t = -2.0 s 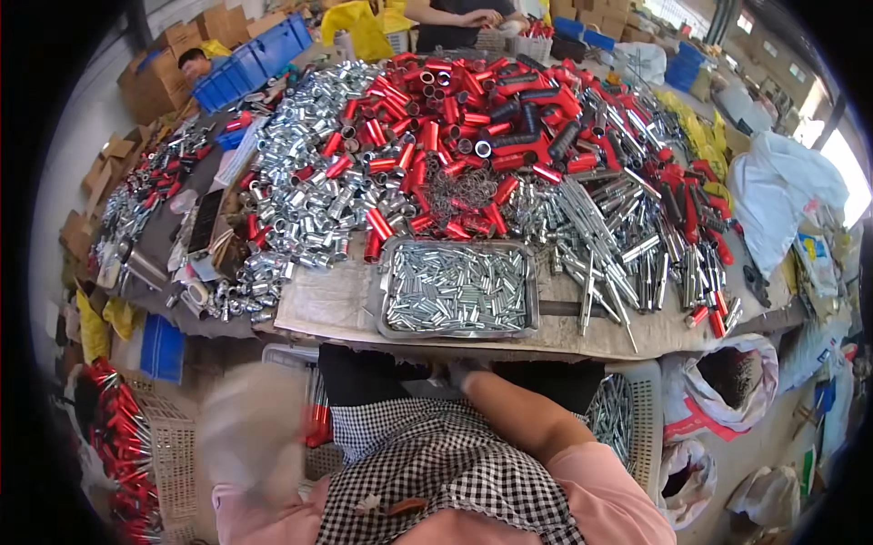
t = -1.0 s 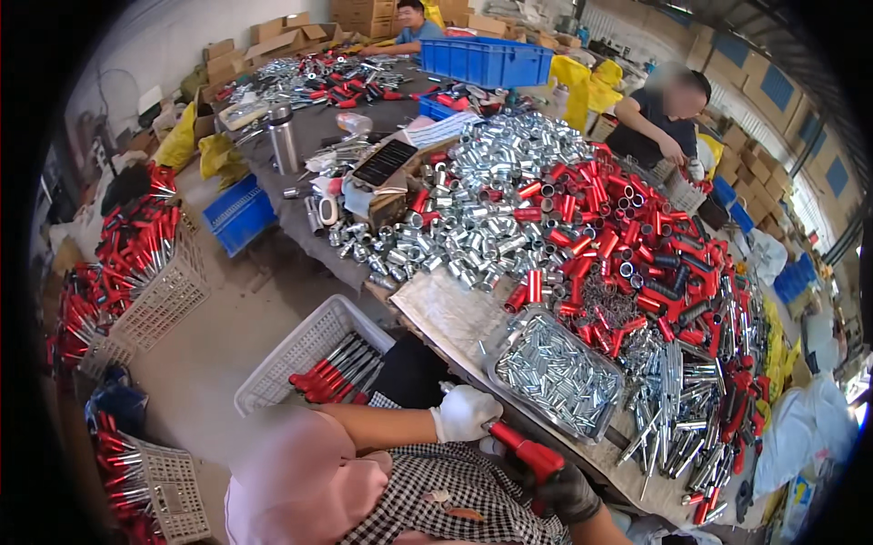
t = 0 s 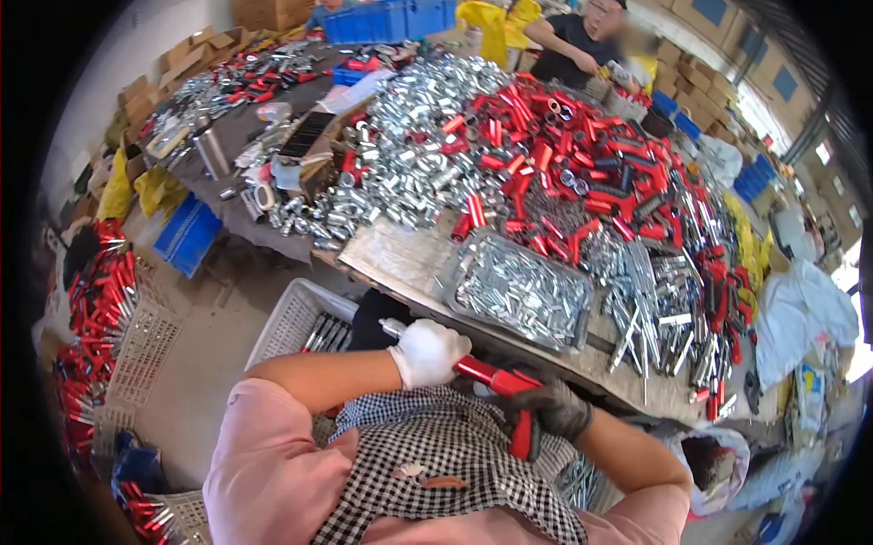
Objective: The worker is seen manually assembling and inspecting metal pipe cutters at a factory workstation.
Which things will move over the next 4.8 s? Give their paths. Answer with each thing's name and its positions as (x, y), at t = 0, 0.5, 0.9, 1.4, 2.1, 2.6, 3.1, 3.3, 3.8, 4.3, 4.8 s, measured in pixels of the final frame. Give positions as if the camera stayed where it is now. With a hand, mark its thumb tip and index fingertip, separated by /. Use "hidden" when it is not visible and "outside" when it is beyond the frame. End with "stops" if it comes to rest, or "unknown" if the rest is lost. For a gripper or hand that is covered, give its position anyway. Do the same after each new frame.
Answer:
steel tool barrel with red sleeve: (457, 361) (461, 349) (468, 348) (450, 396) (490, 345) (491, 324) (491, 333) (494, 335) (463, 343) (458, 404) (466, 367)
red and black pistol-grip handle: (522, 406) (531, 404) (539, 399) (557, 372) (643, 347) (618, 285) (616, 296) stops
red and black pistol-grip handle: hidden hidden hidden hidden hidden hidden hidden (702, 249) (587, 370) (562, 381) (545, 397)
left hand: (459, 371)/(449, 359) (461, 355)/(454, 343) (462, 353)/(460, 344) (443, 423)/(432, 414) (508, 363)/(506, 354) (506, 344)/(493, 347) (506, 355)/(491, 349) (508, 356)/(499, 348) (471, 349)/(460, 340) (450, 432)/(437, 423) (453, 375)/(445, 368)
right hand: (508, 396)/(493, 378) (511, 398)/(507, 366) (523, 401)/(508, 379) (539, 407)/(511, 396) (641, 343)/(645, 320) (601, 292)/(632, 273) (670, 231)/(675, 229) (691, 253)/(692, 242) (578, 385)/(571, 349) (543, 418)/(523, 413) (529, 407)/(524, 374)

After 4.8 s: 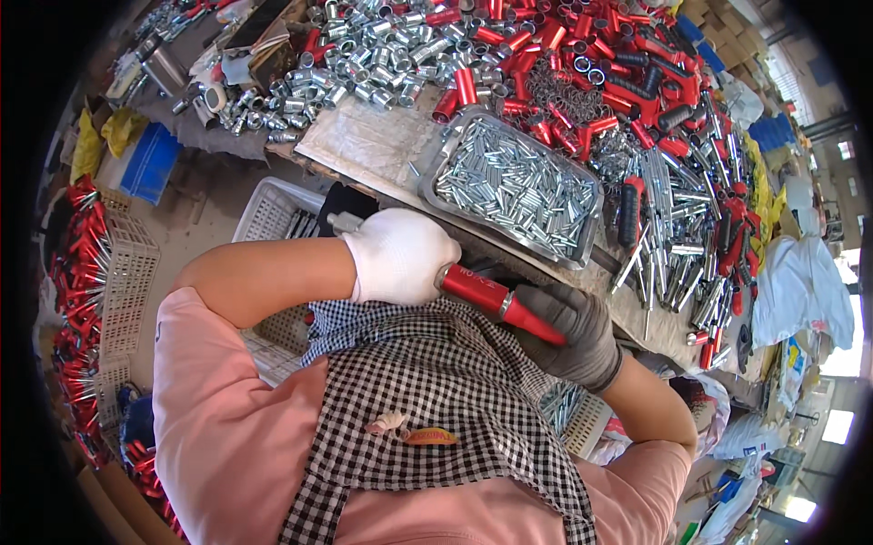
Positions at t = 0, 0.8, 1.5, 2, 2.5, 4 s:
steel tool barrel with red sleeve: (445, 277) (458, 193) (474, 227) (438, 271) (446, 261) (432, 274)
red and black pistol-grip handle: (540, 324) (568, 325) (524, 312) (520, 301) (513, 322) (510, 321)
left hand: (430, 285)/(420, 276) (455, 178)/(455, 167) (453, 219)/(450, 206) (428, 285)/(420, 274) (426, 267)/(421, 258) (437, 301)/(444, 299)
right hand: (519, 332)/(517, 293) (571, 288)/(513, 265) (543, 317)/(491, 272) (507, 327)/(493, 288) (494, 335)/(492, 295) (490, 342)/(487, 293)

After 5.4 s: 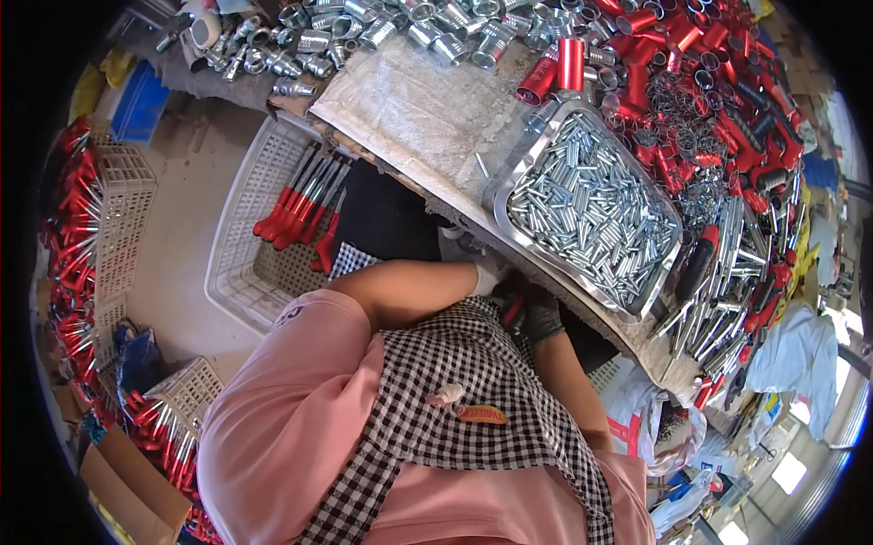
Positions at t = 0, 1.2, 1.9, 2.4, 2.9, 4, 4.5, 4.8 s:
steel tool barrel with red sleeve: hidden hidden (508, 280) (380, 260) (303, 232) hidden hidden hidden
red and black pistol-grip handle: (513, 309) hidden (535, 323) (476, 340) (290, 277) hidden hidden hidden
left hand: (542, 263)/(550, 268) (557, 294)/(559, 297) (488, 223)/(508, 235) (293, 190)/(327, 211) (310, 281)/(310, 275) (328, 205)/(327, 203) (459, 263)/(526, 232) (567, 332)/(591, 327)
right hand: (527, 269)/(517, 264) (574, 228)/(587, 208) (525, 345)/(523, 315) (481, 291)/(442, 294) (439, 292)/(431, 272) (457, 297)/(461, 269) (676, 309)/(701, 307) (661, 307)/(671, 302)

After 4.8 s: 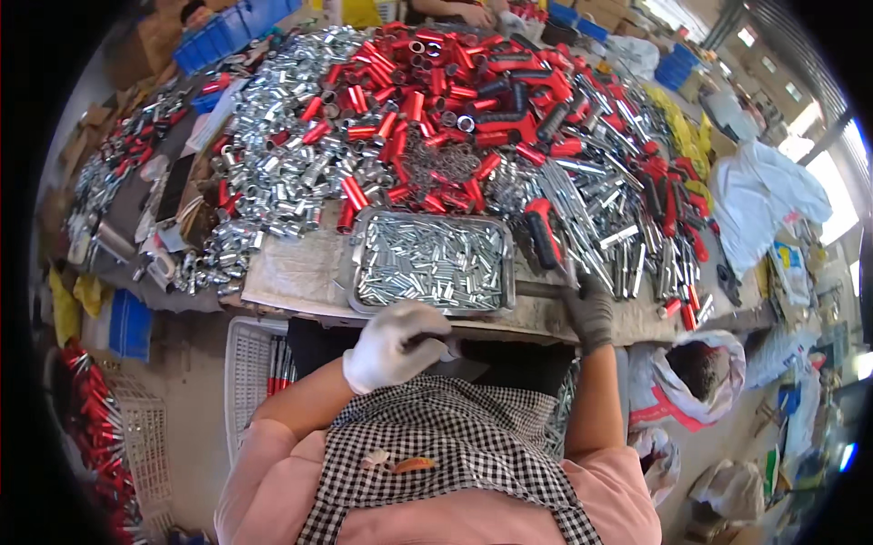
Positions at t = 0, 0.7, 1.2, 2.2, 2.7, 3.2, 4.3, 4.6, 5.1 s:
steel tube with rod: (570, 270) (459, 355) (426, 329) (553, 283) (565, 278) (532, 269) (461, 295) (468, 304) (434, 357)
left hand: (434, 346)/(442, 331) (462, 334)/(471, 313) (418, 336)/(428, 321) (498, 331)/(511, 316) (508, 337)/(490, 329) (433, 192)/(414, 193) (353, 176)/(343, 189) (308, 194)/(322, 211) (430, 374)/(438, 352)
right hand: (563, 287)/(574, 277) (447, 355)/(430, 325) (432, 329)/(411, 335) (532, 302)/(530, 288) (530, 291)/(541, 273) (523, 278)/(531, 257) (466, 318)/(463, 301) (474, 327)/(468, 313) (433, 396)/(434, 308)

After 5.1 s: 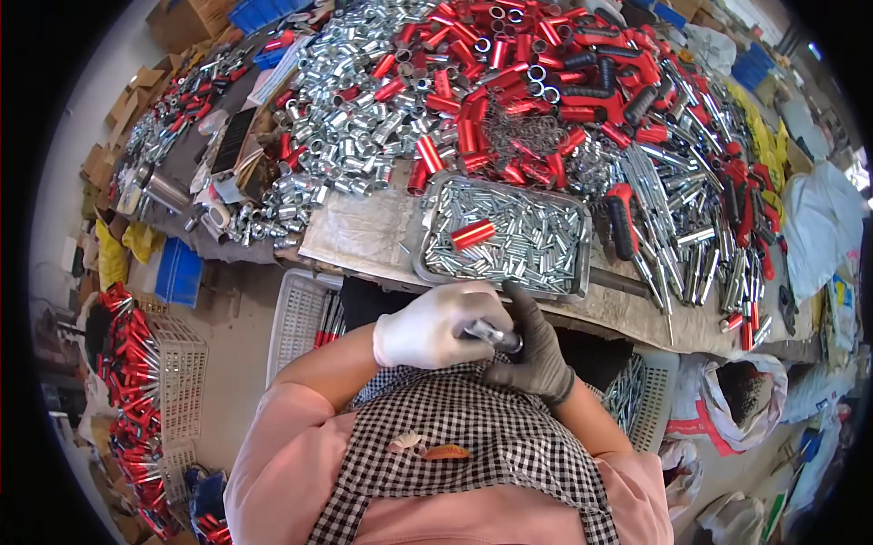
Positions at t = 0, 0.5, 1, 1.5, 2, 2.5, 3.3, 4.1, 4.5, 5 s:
steel tube with rod: (496, 337) (662, 281) (597, 264) (594, 224) (608, 219) (609, 223) (599, 240) (565, 314) (620, 279) (613, 276)
small coil spring: hidden hidden hidden (536, 237) (542, 239) (540, 239) (535, 241) (520, 251) (511, 256) (499, 256)
left hand: (491, 354)/(503, 333) (511, 234)/(488, 210) (507, 216)/(514, 195) (542, 242)/(538, 217) (553, 254)/(538, 229) (552, 280)/(563, 217) (538, 259)/(538, 215) (526, 242)/(526, 263) (515, 277)/(525, 245) (519, 280)/(516, 234)
right hand: (489, 377)/(504, 284) (650, 298)/(633, 295) (601, 301)/(581, 294) (564, 245)/(569, 220) (576, 241)/(581, 219) (600, 238)/(591, 225) (571, 261)/(557, 263) (556, 280)/(569, 279) (566, 286)/(571, 251) (561, 302)/(553, 267)

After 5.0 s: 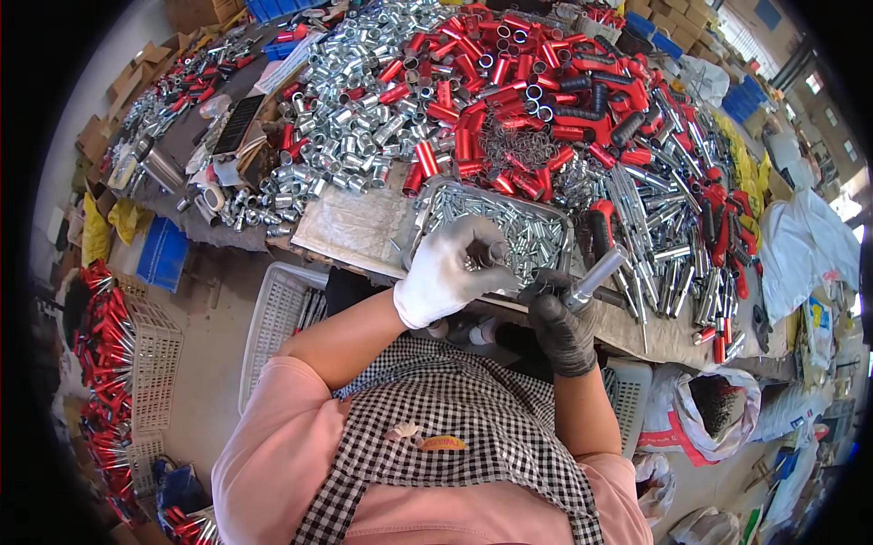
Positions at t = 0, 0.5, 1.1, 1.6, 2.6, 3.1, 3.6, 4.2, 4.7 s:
steel tube with rod: (593, 279) (604, 272) (577, 312) (568, 229) (484, 316) (511, 336) (572, 356) (648, 384) (624, 361)
small coil spring: (488, 255) (519, 273) (485, 333) hidden hidden hidden hidden hidden hidden
left hand: (506, 279)/(505, 236) (510, 270)/(515, 290) (501, 292)/(502, 354) (458, 252)/(473, 226) (474, 330)/(482, 321) (496, 346)/(492, 328) (543, 345)/(543, 333) (650, 257)/(643, 251) (676, 242)/(663, 252)
right hand: (545, 299)/(536, 269) (566, 296)/(548, 269) (534, 287)/(554, 277) (557, 247)/(566, 228) (500, 344)/(508, 307) (499, 348)/(516, 308) (543, 367)/(581, 320) (639, 376)/(649, 371) (615, 377)/(624, 365)

